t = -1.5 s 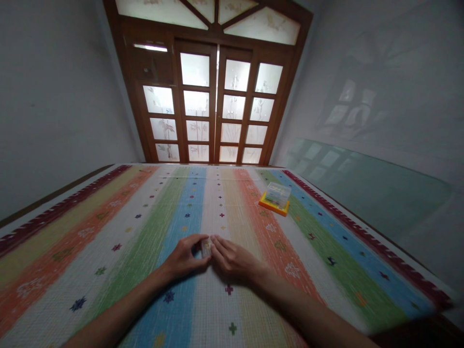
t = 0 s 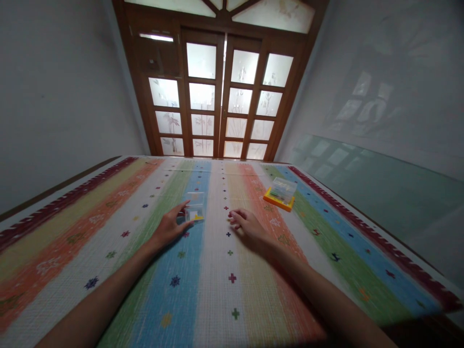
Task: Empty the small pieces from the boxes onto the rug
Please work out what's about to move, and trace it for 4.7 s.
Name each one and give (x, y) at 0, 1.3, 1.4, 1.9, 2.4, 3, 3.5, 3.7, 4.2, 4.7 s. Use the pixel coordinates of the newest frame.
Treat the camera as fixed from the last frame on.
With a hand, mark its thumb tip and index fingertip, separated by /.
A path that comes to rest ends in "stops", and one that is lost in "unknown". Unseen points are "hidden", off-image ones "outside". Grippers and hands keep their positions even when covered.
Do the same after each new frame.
small clear plastic box: (194, 210) (154, 201) (151, 200) (135, 201) stops
large clear plastic box: (284, 186) (284, 186) (284, 186) (284, 186) (283, 185) (224, 215) (203, 227) (204, 228) (203, 229) (210, 229)
first bunch of yellow pieces: (197, 217) (162, 205) stops
left hand: (192, 222)/(190, 203) (153, 207)/(156, 197) (152, 206)/(147, 194) (146, 207)/(128, 201) (144, 205)/(124, 199) (201, 234)/(198, 206) (208, 237)/(206, 217) (209, 236)/(206, 219) (205, 237)/(207, 219) (206, 242)/(202, 205)
right hand: (230, 213)/(229, 216) (236, 226)/(234, 232) (236, 226)/(234, 231) (263, 198)/(260, 199) (281, 189)/(282, 184) (228, 225)/(227, 214) (211, 237)/(205, 226) (210, 238)/(206, 227) (208, 237)/(203, 224) (218, 204)/(217, 206)

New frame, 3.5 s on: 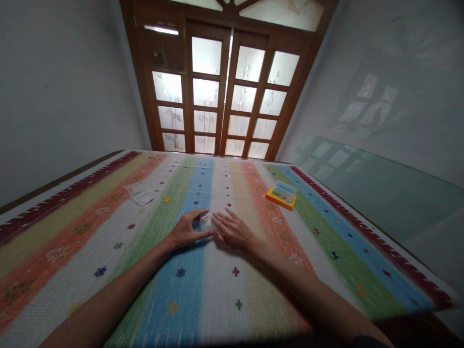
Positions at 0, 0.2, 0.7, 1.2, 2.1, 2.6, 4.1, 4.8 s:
large clear plastic box: (207, 222) (208, 223) (207, 224) (214, 224) (158, 192) (159, 192) (107, 206) (115, 211)
second bunch of yellow pieces: hidden hidden hidden (215, 222) (164, 194) (169, 199) stops
left hand: (212, 232)/(210, 213) (213, 232)/(210, 215) (209, 233)/(210, 215) (210, 237)/(206, 201) (159, 199)/(154, 182) (156, 200)/(161, 190) (119, 209)/(91, 210) (121, 221)/(103, 213)
right hand: (215, 232)/(209, 222) (214, 234)/(210, 222) (211, 232)/(207, 220) (222, 200)/(221, 203) (235, 224)/(231, 223) (236, 226)/(231, 228) (236, 227)/(232, 232) (270, 195)/(274, 185)

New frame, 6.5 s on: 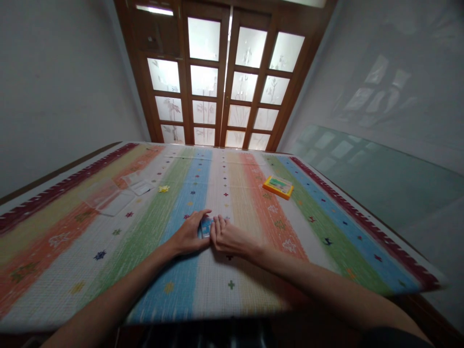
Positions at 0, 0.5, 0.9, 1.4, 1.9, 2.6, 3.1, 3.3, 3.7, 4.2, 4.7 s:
clear plastic box for blue pieces: (207, 226) (211, 223) (206, 215) (153, 184) (162, 178) (152, 181) (169, 173) (171, 173) stops
small blue pieces: (206, 228) (210, 223) (206, 214) (154, 185) (160, 183) (165, 189) (165, 189) (165, 189) (165, 189) (175, 187) (169, 190)
left hand: (210, 238)/(213, 213) (213, 240)/(208, 205) (205, 226)/(197, 197) (158, 192)/(149, 173) (156, 189)/(162, 177) (154, 185)/(155, 174) (168, 172)/(166, 175) (167, 177)/(163, 179) (167, 181)/(165, 175) (181, 188)/(178, 184) (169, 182)/(169, 181)
right hand: (214, 235)/(210, 225) (219, 212)/(216, 209) (222, 195)/(224, 191) (230, 216)/(227, 215) (229, 218)/(226, 217) (228, 219)/(226, 220) stops

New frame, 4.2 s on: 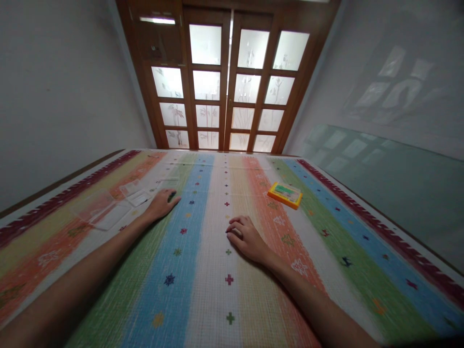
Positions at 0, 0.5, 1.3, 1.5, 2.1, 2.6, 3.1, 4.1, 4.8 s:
clear plastic box for green pieces: (287, 192) (287, 192) (287, 192) (287, 192) (284, 191) (239, 214) (205, 238) stops
small blue pieces: (173, 197) (166, 201) (164, 203) (167, 200) (169, 201) (164, 203) stops
small green pieces: (283, 191) (283, 191) (283, 191) (283, 191) (283, 191) (238, 212) (206, 238) stops
left hand: (180, 197)/(178, 193) (167, 192)/(168, 190) (154, 183)/(162, 190) (175, 203)/(174, 195) (169, 198)/(171, 198) (198, 230)/(198, 205) (212, 251)/(212, 226) (210, 249)/(215, 232) (209, 249)/(214, 234)
right hand: (229, 234)/(227, 235) (229, 234)/(227, 235) (243, 221)/(240, 219) (267, 202)/(265, 197) (283, 194)/(285, 186) (241, 220)/(242, 207) (215, 248)/(212, 233) (218, 248)/(209, 239) (215, 245)/(210, 237)

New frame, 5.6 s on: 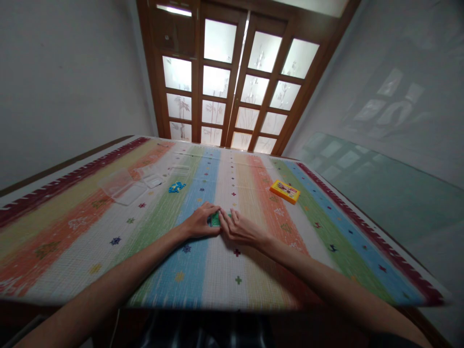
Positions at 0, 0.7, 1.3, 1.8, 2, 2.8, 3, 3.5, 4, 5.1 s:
clear plastic box for green pieces: (215, 219) (223, 216) (209, 201) (175, 179) (173, 176) (176, 177) (176, 176) (178, 172) (207, 174) (205, 170)
small green pieces: (215, 220) (220, 218) (209, 203) (174, 180) (172, 179) (179, 185) (179, 185) (179, 185) (179, 185) (184, 182)
left hand: (218, 228)/(222, 218) (222, 232)/(220, 202) (209, 210)/(203, 185) (175, 185)/(172, 167) (171, 184)/(172, 170) (168, 185)/(171, 181) (167, 184)/(169, 180) (178, 180)/(171, 167) (202, 178)/(202, 181) (189, 187)/(180, 178)
right hand: (225, 227)/(218, 216) (228, 204)/(228, 207) (237, 187)/(236, 182) (239, 213)/(236, 212) stops

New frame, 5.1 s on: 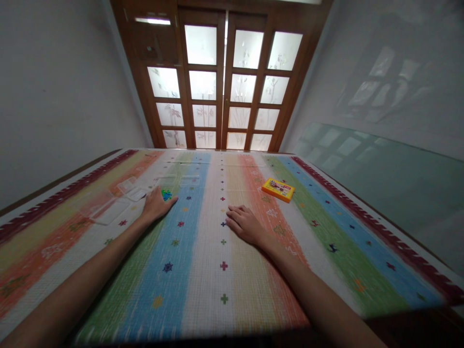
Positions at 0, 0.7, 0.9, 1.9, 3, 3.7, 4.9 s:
left hand: (176, 197)/(166, 188) (173, 194)/(170, 191) (171, 189)/(168, 187) (175, 197)/(175, 192) (146, 180)/(162, 185) (174, 196)/(174, 195) (171, 194)/(171, 191)

